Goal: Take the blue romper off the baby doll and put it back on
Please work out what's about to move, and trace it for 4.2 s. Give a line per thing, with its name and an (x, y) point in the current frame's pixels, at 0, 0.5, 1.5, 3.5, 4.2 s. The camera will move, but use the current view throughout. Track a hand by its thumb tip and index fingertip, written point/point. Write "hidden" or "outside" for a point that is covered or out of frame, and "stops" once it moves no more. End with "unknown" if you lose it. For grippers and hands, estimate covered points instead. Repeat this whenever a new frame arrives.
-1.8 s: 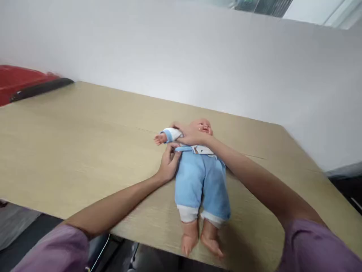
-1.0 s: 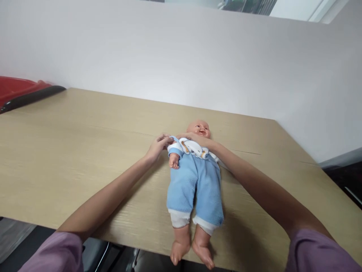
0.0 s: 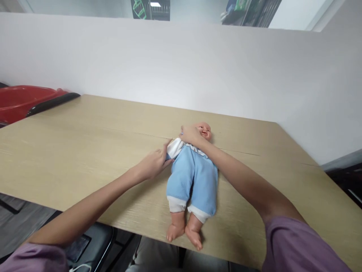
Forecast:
left hand: (174, 160)/(172, 143) (164, 155)/(159, 154) (215, 159)/(214, 155) (212, 144)/(212, 143) (212, 145)/(209, 140)
right hand: (179, 138)/(181, 136) (191, 141)/(197, 141) (243, 173)/(244, 167) (213, 146)/(210, 149) (232, 166)/(228, 155)

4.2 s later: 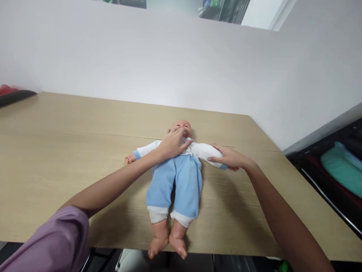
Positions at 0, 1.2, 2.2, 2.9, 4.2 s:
baby doll in white clothes: (178, 166) (180, 167) hidden (160, 152) (168, 153)
blue romper: (176, 175) (179, 176) hidden (154, 168) (165, 171)
left hand: (190, 141)/(187, 137) (167, 133)/(168, 134) unknown
right hand: (209, 160)/(206, 150) (208, 165)/(204, 155) (203, 132)/(206, 129) (175, 151)/(175, 147) (183, 138)/(180, 143)

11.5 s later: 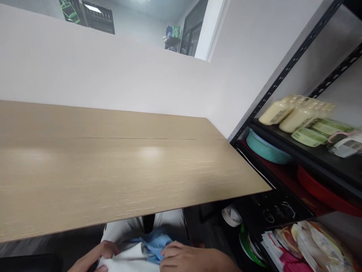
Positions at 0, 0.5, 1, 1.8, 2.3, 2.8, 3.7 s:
baby doll in white clothes: hidden (142, 255) (135, 267) (134, 269) outside outside outside
blue romper: hidden (152, 243) (153, 259) (159, 259) (163, 262) (166, 264) (161, 257)

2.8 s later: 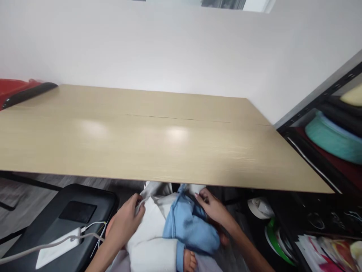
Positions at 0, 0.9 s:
blue romper: (189, 224) (185, 218)
right hand: (197, 196)/(200, 200) (201, 204)/(203, 211)

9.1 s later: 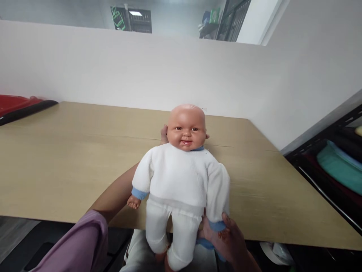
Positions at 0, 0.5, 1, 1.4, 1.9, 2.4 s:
baby doll in white clothes: (178, 196) (179, 173) (179, 165) (179, 163) (178, 161) (178, 160)
left hand: (162, 121)/(192, 118) (172, 123)/(193, 125) unknown
right hand: (223, 216)/(204, 208) (205, 177)/(200, 187) (209, 163)/(209, 161) (216, 162)/(211, 160) stops

